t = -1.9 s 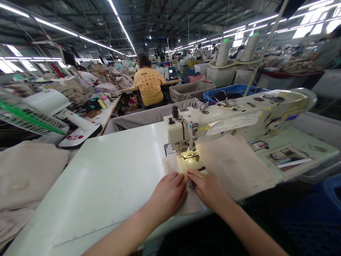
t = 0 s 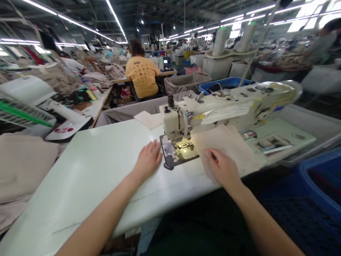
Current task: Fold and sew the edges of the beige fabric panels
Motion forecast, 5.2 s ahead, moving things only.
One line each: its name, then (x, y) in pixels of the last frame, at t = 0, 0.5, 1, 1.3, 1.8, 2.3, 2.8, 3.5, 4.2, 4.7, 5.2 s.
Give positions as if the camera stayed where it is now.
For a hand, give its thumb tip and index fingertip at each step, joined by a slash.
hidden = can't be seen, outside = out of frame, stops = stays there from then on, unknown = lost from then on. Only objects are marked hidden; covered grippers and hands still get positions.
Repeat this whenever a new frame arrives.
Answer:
beige fabric panel: (224, 147) (223, 150) (212, 160) (189, 168) (166, 167) (159, 170) (158, 171) (158, 172) (158, 171) (159, 167) (160, 165)
small thread snips: (213, 156) (217, 171) (202, 192) (218, 186) (198, 162) (194, 169) (194, 171) (196, 171) (196, 171) (196, 167) (195, 167)
left hand: (161, 155)/(162, 147) (161, 153)/(162, 146) (193, 179)/(204, 174) (162, 186)/(170, 180) (151, 171)/(148, 180) (141, 178)/(134, 165) (144, 183)/(150, 178) (143, 182)/(149, 177) (143, 180)/(149, 176) (144, 177)/(148, 176) (145, 175)/(148, 176)
right hand: (208, 156)/(204, 154) (216, 172)/(210, 171) (202, 182)/(197, 183) (206, 211)/(199, 175) (187, 161)/(195, 158) (184, 168)/(185, 169) (185, 171)/(186, 171) (186, 172)/(188, 172) (186, 172)/(188, 172) (186, 165)/(185, 167) (186, 165)/(186, 170)

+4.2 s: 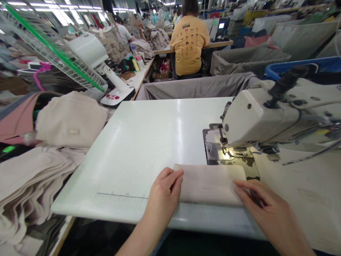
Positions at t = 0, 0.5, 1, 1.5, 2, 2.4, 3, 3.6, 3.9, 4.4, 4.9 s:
beige fabric panel: (209, 184) (209, 182) (207, 181) (206, 182) (206, 182) (206, 181) (206, 182) (209, 185) (210, 186) (208, 182) (210, 167)
small thread snips: (255, 196) (257, 192) (254, 190) (253, 190) (253, 188) (252, 188) (253, 189) (254, 193) (256, 194) (243, 193) (235, 194)
left hand: (180, 177)/(185, 173) (182, 175)/(185, 173) (184, 173)/(184, 173) (184, 174)/(184, 171) (184, 175)/(184, 171) (184, 176)/(184, 172) (183, 175)/(183, 171) (180, 177)/(185, 174) (179, 177)/(185, 174) (182, 174)/(184, 169) (210, 151)/(203, 140)
right hand: (237, 190)/(236, 188) (241, 181)/(235, 182) (239, 180)/(236, 185) (240, 180)/(236, 186) (241, 179)/(236, 186) (240, 179)/(238, 187) (241, 179)/(238, 188) (240, 185)/(238, 186) (240, 185)/(238, 186) (246, 192)/(236, 184) (241, 194)/(229, 183)

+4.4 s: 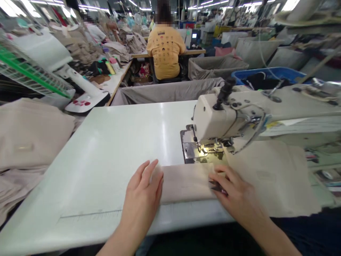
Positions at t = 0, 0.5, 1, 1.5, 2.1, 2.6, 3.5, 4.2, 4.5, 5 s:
beige fabric panel: (185, 182) (187, 167) (191, 153) (191, 153) (190, 152) (188, 143) (184, 133) (182, 130) (167, 140) (172, 173)
small thread snips: (216, 186) (210, 189) (206, 180) (204, 178) (204, 177) (203, 175) (203, 169) (202, 168) (203, 167) (209, 178)
left hand: (160, 178)/(163, 174) (187, 152)/(181, 143) (192, 141)/(194, 136) (193, 142)/(195, 134) (193, 142)/(194, 135) (196, 159)/(196, 161) (194, 154)/(200, 151) (194, 153)/(199, 148) (191, 150)/(191, 151) (197, 168)/(202, 164)
right hand: (219, 185)/(210, 179) (215, 188)/(205, 179) (209, 180)/(202, 174) (209, 179)/(202, 175) (207, 177)/(202, 176) (209, 177)/(201, 170) (208, 169)/(200, 160) (207, 170)/(200, 161) (207, 170)/(200, 161) (209, 177)/(203, 168)

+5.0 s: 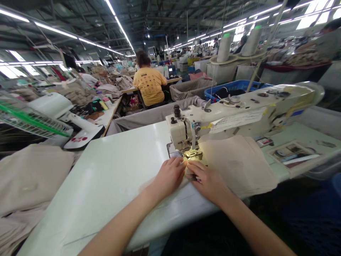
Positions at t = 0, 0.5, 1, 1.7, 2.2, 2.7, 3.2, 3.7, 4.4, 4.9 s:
beige fabric panel: (163, 181) (162, 177) (162, 177) (162, 178) (160, 162) (159, 158) (158, 159) (159, 191) (173, 180) (173, 180)
small thread snips: (192, 177) (191, 178) (191, 179) (194, 185) (189, 169) (190, 176) (190, 176) (194, 172) (199, 188) (202, 179)
left hand: (183, 172)/(187, 168) (180, 170)/(187, 163) (180, 170)/(187, 163) (187, 184)/(192, 177) (182, 164)/(185, 164) (179, 162)/(184, 157) (178, 163)/(183, 155) (168, 172)/(176, 169) (157, 169)/(152, 169) (157, 170)/(153, 171)
right hand: (192, 176)/(187, 171) (191, 177)/(187, 174) (192, 177)/(188, 174) (198, 183)/(189, 176) (190, 168)/(184, 165) (193, 175)/(185, 168) (193, 174)/(186, 167) (197, 172)/(190, 167) (204, 188)/(190, 188) (202, 182)/(192, 176)

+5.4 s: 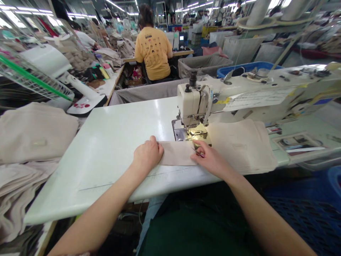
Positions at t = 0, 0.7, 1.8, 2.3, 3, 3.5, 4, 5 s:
beige fabric panel: (175, 153) (173, 153) (164, 149) (163, 144) (164, 143) (165, 143) (163, 129) (163, 128)
small thread snips: (198, 151) (199, 154) (194, 163) (192, 154) (193, 154) (194, 158) (190, 144) (190, 151)
left hand: (158, 144)/(153, 145) (166, 150)/(152, 146) (189, 150)/(191, 142) (187, 145)/(190, 139) (187, 146)/(189, 138) (188, 156)/(191, 153) (185, 140)/(187, 141) (182, 139)/(186, 133)
right hand: (193, 155)/(192, 142) (193, 159)/(192, 139) (201, 162)/(189, 156) (199, 155)/(189, 152) (198, 153)/(188, 150) (202, 159)/(189, 150) (195, 145)/(186, 140) (197, 151)/(187, 144)

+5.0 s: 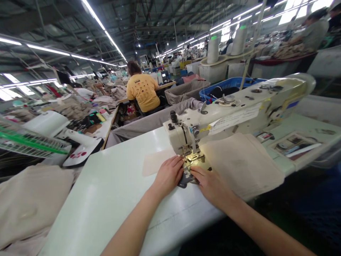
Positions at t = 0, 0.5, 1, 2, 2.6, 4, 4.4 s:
beige fabric panel: (161, 162) (158, 166) (196, 208) (197, 202) (189, 185) (186, 178) (186, 178)
small thread snips: (194, 181) (193, 180) (197, 186) (197, 182) (197, 184) (205, 174) (203, 172)
left hand: (183, 169)/(186, 161) (182, 168)/(183, 159) (184, 177)/(190, 170) (185, 173)/(187, 168) (189, 184)/(192, 179) (185, 179)/(190, 170) (186, 179)/(190, 170)
right hand: (201, 179)/(189, 174) (200, 178)/(189, 174) (197, 185)/(191, 180) (201, 182)/(191, 175) (203, 184)/(192, 177) (205, 175)/(200, 171) (207, 175)/(200, 172)

